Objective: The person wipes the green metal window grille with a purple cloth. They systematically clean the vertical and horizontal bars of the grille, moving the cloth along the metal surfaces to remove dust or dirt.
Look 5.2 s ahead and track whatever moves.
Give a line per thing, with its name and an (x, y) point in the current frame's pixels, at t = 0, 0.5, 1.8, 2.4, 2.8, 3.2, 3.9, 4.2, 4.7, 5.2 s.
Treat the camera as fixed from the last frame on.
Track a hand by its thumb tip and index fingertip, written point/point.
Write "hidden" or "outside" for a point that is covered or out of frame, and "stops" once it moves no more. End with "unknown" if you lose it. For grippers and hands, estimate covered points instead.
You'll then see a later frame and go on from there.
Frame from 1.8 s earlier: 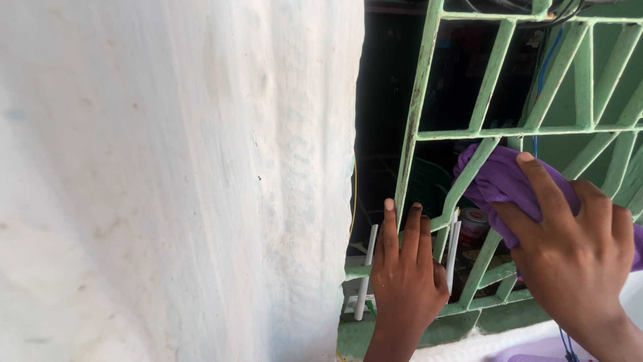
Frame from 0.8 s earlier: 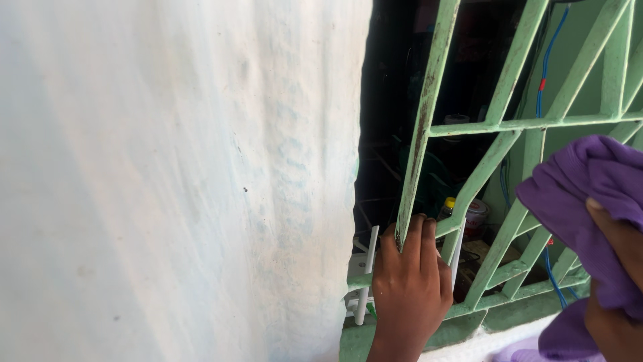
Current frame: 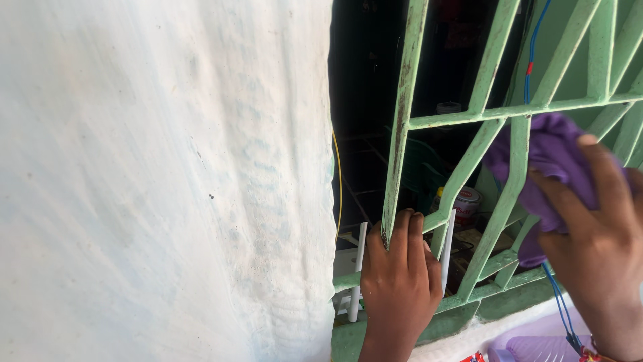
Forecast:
purple cloth: (548, 171) (580, 164) (620, 185) (621, 262) (570, 268) (548, 271) (545, 264) (543, 260) (547, 264) (547, 264)
right hand: (557, 216)/(539, 174) (585, 206)/(565, 179) (589, 244)/(603, 199) (588, 287)/(603, 249) (550, 292)/(559, 257) (555, 307)/(548, 259) (568, 293)/(532, 267) (570, 303)/(534, 263) (571, 305)/(544, 256) (567, 300)/(546, 257)

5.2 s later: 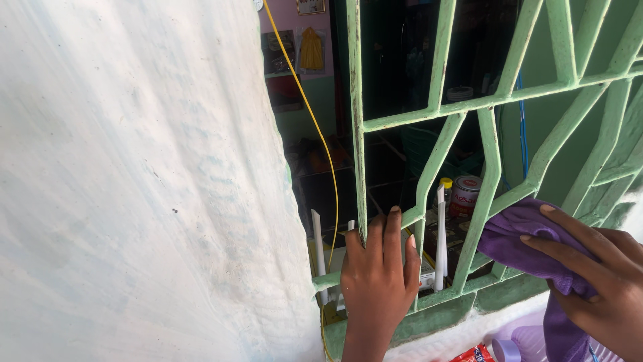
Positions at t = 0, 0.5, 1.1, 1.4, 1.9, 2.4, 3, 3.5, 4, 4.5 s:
purple cloth: (532, 246) (527, 249) (511, 248) (515, 246) (518, 247) (518, 243) (522, 246) (512, 256) (511, 251) (507, 250)
right hand: (554, 280)/(530, 240) (560, 286)/(521, 244) (540, 281)/(497, 243) (550, 285)/(507, 238) (546, 284)/(511, 239) (539, 282)/(513, 232) (548, 282)/(517, 234) (552, 294)/(513, 232) (554, 291)/(493, 244) (547, 290)/(489, 251)

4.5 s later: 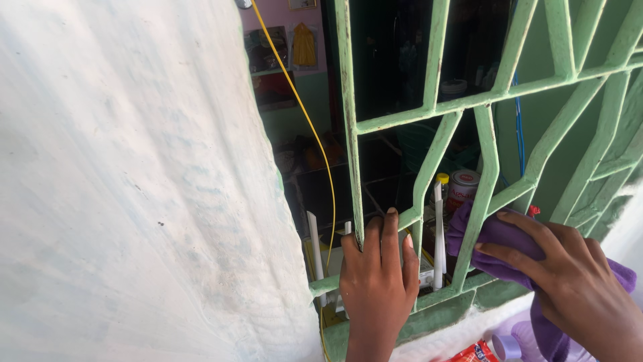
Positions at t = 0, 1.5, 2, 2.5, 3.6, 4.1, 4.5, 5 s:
purple cloth: (504, 246) (532, 245) (542, 243) (543, 238) (529, 255) (525, 255) (530, 264) (503, 287)
right hand: (546, 286)/(487, 248) (563, 292)/(522, 247) (573, 295)/(545, 246) (563, 286)/(542, 240) (559, 295)/(519, 251) (559, 300)/(509, 263) (579, 315)/(532, 277) (549, 316)/(508, 293)

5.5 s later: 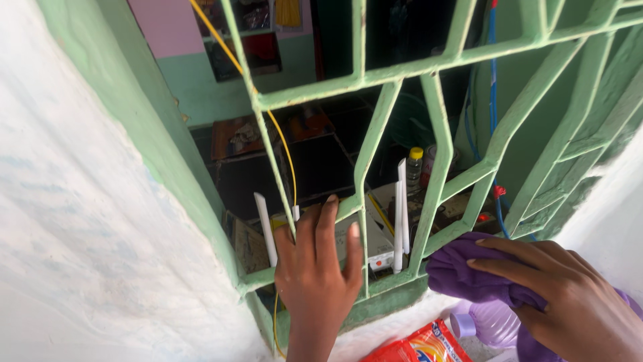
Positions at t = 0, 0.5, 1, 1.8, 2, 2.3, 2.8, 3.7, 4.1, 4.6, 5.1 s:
purple cloth: (472, 271) (472, 271) (476, 270) (471, 272) (474, 272) (474, 268) (481, 275) (475, 274) (476, 273) (480, 281) (599, 293)
left hand: (349, 223)/(329, 199) (438, 325)/(425, 288) (427, 275)/(414, 253) (422, 281)/(415, 247) (441, 282)/(419, 237) (442, 279)/(419, 241) (442, 284)/(434, 275) (454, 280)/(448, 267) (435, 267)/(430, 257) (464, 322)/(439, 276) (493, 311)/(458, 261)
right hand: (521, 309)/(474, 261) (478, 292)/(481, 243) (500, 302)/(483, 246) (494, 304)/(465, 253) (500, 306)/(457, 249) (504, 300)/(462, 266) (502, 307)/(455, 252) (463, 295)/(453, 253) (485, 289)/(462, 250) (496, 294)/(470, 259) (577, 303)/(555, 267)

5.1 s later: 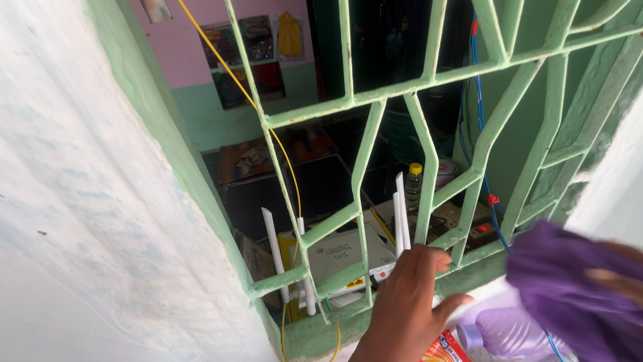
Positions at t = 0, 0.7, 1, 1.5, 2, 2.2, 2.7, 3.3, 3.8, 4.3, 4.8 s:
purple cloth: (575, 287) (367, 267) (367, 269) (447, 277) (421, 281) (431, 277) (406, 276) (359, 303) (392, 325) (380, 325) (358, 325)
left hand: (478, 307)/(445, 263) (389, 273)/(403, 248) (395, 281)/(395, 256) (460, 325)/(446, 276) (434, 291)/(343, 251) (432, 301)/(357, 242) (386, 305)/(351, 251) (389, 285)/(364, 262) (407, 324)/(381, 318) (407, 335)/(376, 332) (378, 336)/(336, 338)
right hand: (558, 298)/(534, 265) (379, 311)/(381, 293) (401, 328)/(389, 295) (473, 337)/(502, 199) (410, 361)/(446, 200) (384, 323)/(441, 203) (398, 293)/(423, 208) (359, 325)/(396, 227) (398, 350)/(395, 240) (391, 361)/(352, 267) (359, 361)/(344, 280)

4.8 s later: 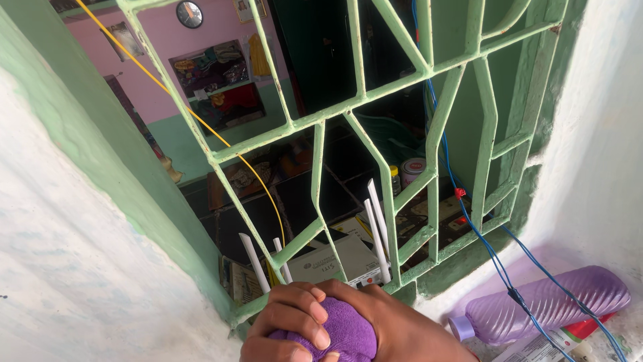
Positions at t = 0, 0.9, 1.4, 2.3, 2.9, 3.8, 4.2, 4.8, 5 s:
purple cloth: (332, 332) (290, 332) (273, 329) (401, 246) (435, 208) (474, 197) (462, 198) (472, 201) (468, 213)
left hand: (348, 340)/(305, 348) (296, 310)/(264, 306) (282, 298)/(255, 296) (343, 330)/(244, 289) (385, 261)/(336, 220) (398, 261)/(339, 221) (397, 260)/(341, 219) (387, 256)/(343, 218) (388, 257)/(344, 219)
right hand: outside/(320, 290) (307, 348)/(308, 275) (296, 338)/(289, 295) (399, 276)/(422, 226) (437, 231)/(431, 184) (473, 217)/(481, 159) (456, 214)/(468, 157) (459, 219)/(474, 162) (456, 227)/(472, 170)

